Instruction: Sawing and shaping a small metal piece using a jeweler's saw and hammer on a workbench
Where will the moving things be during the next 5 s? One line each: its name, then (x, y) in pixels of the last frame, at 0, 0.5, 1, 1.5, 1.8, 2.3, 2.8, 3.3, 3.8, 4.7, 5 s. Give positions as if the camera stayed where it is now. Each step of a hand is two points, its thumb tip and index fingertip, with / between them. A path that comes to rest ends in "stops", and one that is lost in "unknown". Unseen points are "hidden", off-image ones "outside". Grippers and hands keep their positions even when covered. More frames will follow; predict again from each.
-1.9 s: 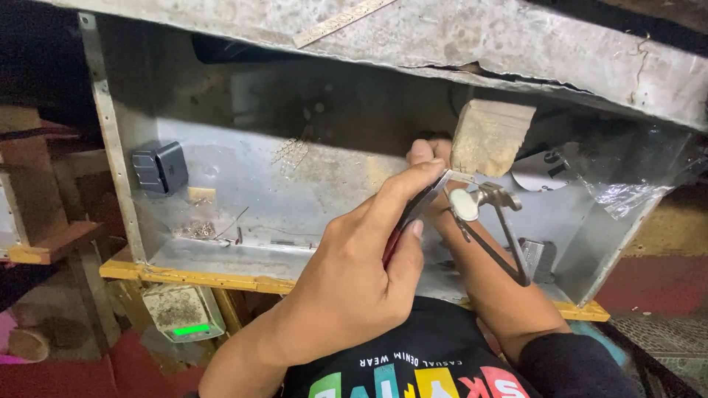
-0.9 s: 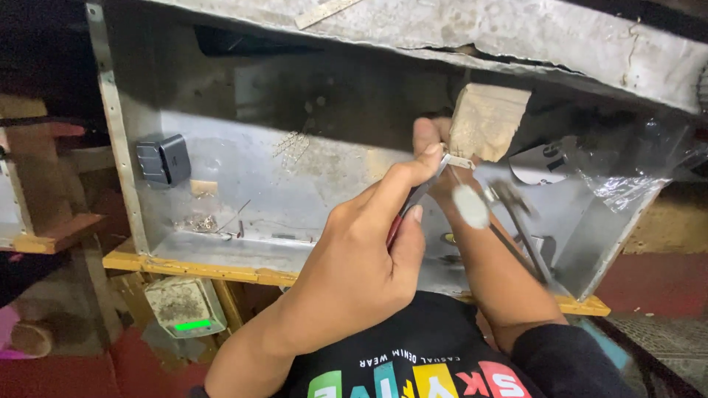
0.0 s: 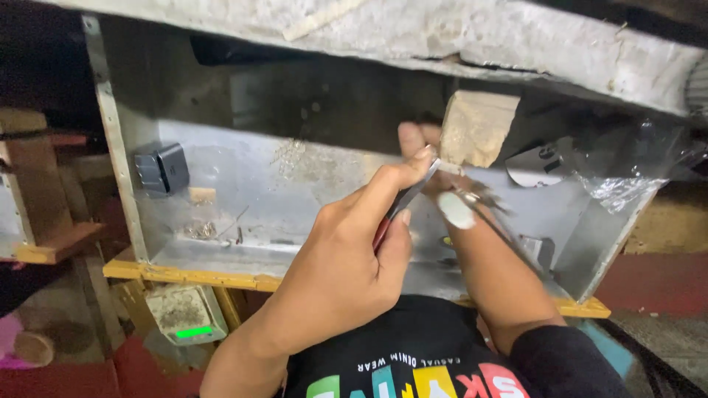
jeweler's saw: (497, 218) (520, 241) (482, 209) (498, 223) (495, 220) (492, 214) (526, 226) (501, 209) (505, 212) (494, 231) (484, 227)
red-handled pliers: (398, 206) (393, 201) (387, 196) (387, 195) (388, 194) (389, 193) (390, 191) (392, 194) stops
left hand: (403, 220)/(430, 169) (396, 216)/(429, 168) (381, 216)/(425, 170) (381, 214)/(421, 172) (382, 214)/(426, 169) (383, 215)/(427, 171) (388, 210)/(430, 169) stops
right hand: (405, 133)/(428, 154) (411, 153)/(436, 165) (404, 161)/(416, 156) (416, 145)/(431, 152) (414, 151)/(433, 161) (424, 146)/(437, 171) (440, 158)/(454, 166) (459, 156)/(461, 160) (422, 148)/(435, 160) (419, 170)/(437, 166) (421, 140)/(425, 147)

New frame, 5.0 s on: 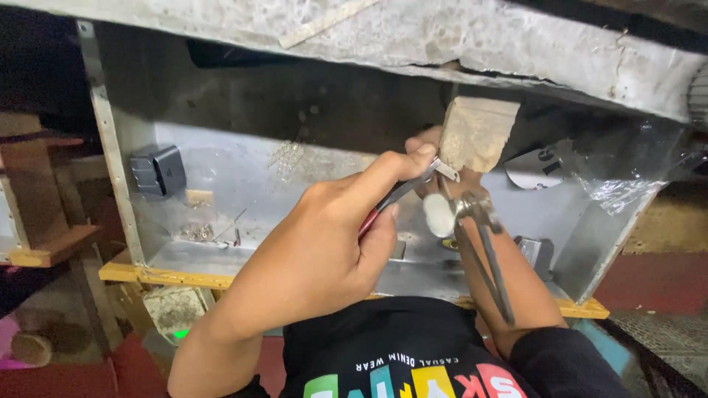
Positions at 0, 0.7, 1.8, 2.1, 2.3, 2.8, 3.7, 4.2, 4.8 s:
jeweler's saw: (482, 228) (504, 234) (478, 206) (489, 217) (464, 203) (510, 224) (478, 225) (455, 194) (469, 190)
red-handled pliers: (389, 199) (389, 196) (390, 201) (390, 199) (388, 201) (383, 201) (390, 196) (390, 203) (395, 212)
left hand: (386, 216)/(424, 176) (387, 218)/(424, 177) (391, 219)/(425, 173) (391, 220)/(424, 174) (385, 219)/(423, 173) (381, 217)/(423, 171) (386, 217)/(425, 171) (392, 221)/(426, 179) (402, 224)/(428, 173)
right hand: (418, 141)/(423, 148) (442, 203)/(443, 188) (402, 143)/(434, 166) (417, 150)/(430, 165) (410, 150)/(425, 160) (399, 152)/(425, 168) (411, 133)/(428, 150) (409, 137)/(420, 155) (415, 134)/(423, 152)

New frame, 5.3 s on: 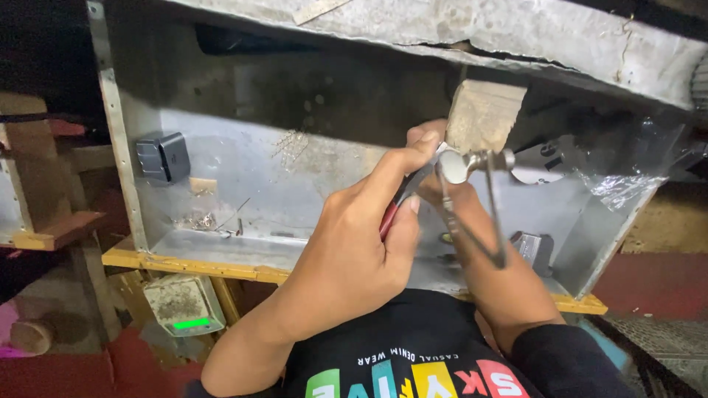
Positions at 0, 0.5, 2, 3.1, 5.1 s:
jeweler's saw: (491, 184) (514, 183) (495, 218) (519, 228) (516, 215)
red-handled pliers: (403, 195) (425, 219) (420, 204) (428, 202) (432, 198)
small flat metal piece: (447, 149) (466, 157) (471, 160) (474, 160) (478, 154)
left hand: (410, 208)/(433, 157) (425, 230)/(447, 164) (425, 219)/(445, 155) (427, 218)/(450, 166) (432, 220)/(458, 166)
right hand: (429, 125)/(435, 142) (425, 176)/(445, 177) (449, 161)/(452, 149) (461, 139)/(463, 147) (465, 132)/(468, 142)

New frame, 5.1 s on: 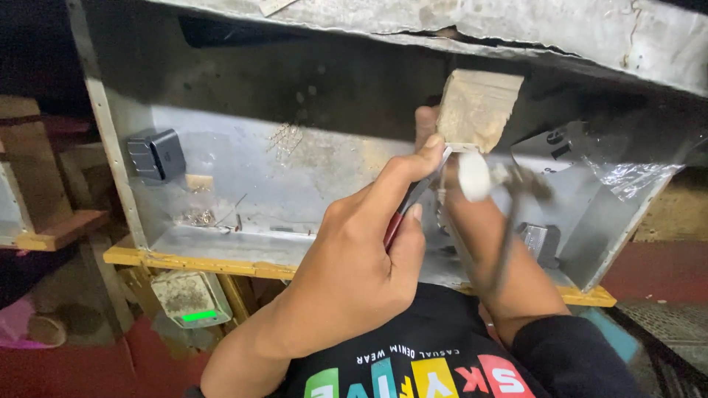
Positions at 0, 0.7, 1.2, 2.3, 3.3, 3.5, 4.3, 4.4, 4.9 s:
jeweler's saw: (514, 206) (545, 216) (523, 217) (508, 198) (456, 230) (452, 224) (469, 199) (471, 201) (500, 211)
red-handled pliers: (409, 198) (434, 212) (436, 210) (432, 209) (278, 200) stops
small flat metal piece: (462, 148) (479, 160) (484, 159) (483, 165) (437, 191) (442, 203) (458, 156) stops
left hand: (415, 219)/(441, 161) (441, 226)/(451, 167) (443, 224)/(457, 173) (441, 228)/(453, 173) (335, 203)/(338, 192) (416, 207)/(428, 227) (432, 153)/(426, 212) (430, 150)/(425, 208) (438, 150)/(442, 197)
right hand: (461, 120)/(465, 130) (494, 129)/(468, 112) (483, 133)/(463, 131) (437, 149)/(457, 152) (404, 156)/(424, 182) (406, 162)/(426, 174) (446, 150)/(442, 150) (450, 152)/(441, 151) (437, 143)/(444, 146)

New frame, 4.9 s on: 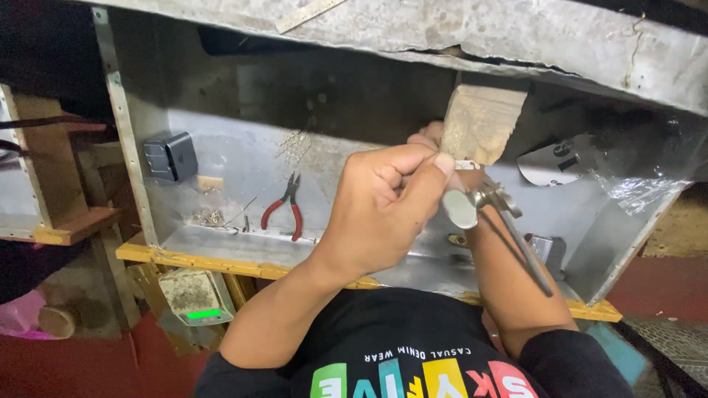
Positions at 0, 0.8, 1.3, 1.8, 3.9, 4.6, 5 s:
jeweler's saw: (507, 220) (486, 201) (500, 170) (486, 168) (486, 224) (535, 268) (573, 277)
small flat metal piece: (466, 165) (465, 174) hidden hidden (461, 171) (416, 210) (463, 189)
left hand: (444, 161)/(447, 205) (447, 168)/(425, 218) (444, 182)/(435, 220) (449, 175)/(446, 215) (441, 168)/(454, 208) (384, 232)/(393, 233) (290, 221)/(284, 223)
right hand: (445, 151)/(452, 155) (455, 154)/(450, 149) (429, 140)/(450, 147) (455, 138)/(449, 151) (443, 145)/(454, 158) (428, 202)/(432, 204) (486, 189)/(492, 199)

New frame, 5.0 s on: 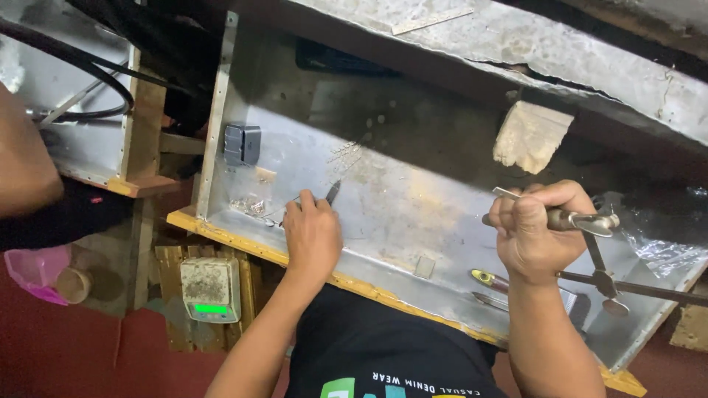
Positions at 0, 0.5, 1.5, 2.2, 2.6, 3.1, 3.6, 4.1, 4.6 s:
jeweler's saw: (604, 283) (648, 292) (634, 291) (629, 283) (619, 278) (572, 230) (534, 238) (537, 236) (545, 232)
red-handled pliers: (330, 198) (388, 177) (501, 210) (503, 209) (479, 220) (457, 195) (445, 185) (441, 183) (441, 180)
small flat metal piece: (506, 193) (564, 185) (530, 192) (522, 192) (528, 193) (503, 158) (494, 150) (492, 150) (487, 148)
left hand: (328, 217)/(322, 217) (373, 193)/(369, 196) (449, 225)/(506, 190) (450, 220)/(510, 190) (482, 231)/(495, 180) (460, 207)/(481, 151) (451, 196)/(473, 144) (447, 193)/(473, 140) (447, 191)/(475, 140)
right hand: (528, 194)/(531, 208) (586, 186)/(587, 211) (564, 198)/(552, 209) (556, 194)/(546, 209) (547, 193)/(536, 206) (470, 187)/(491, 214) (463, 183)/(457, 178) (459, 189)/(460, 191) (458, 191)/(460, 189)

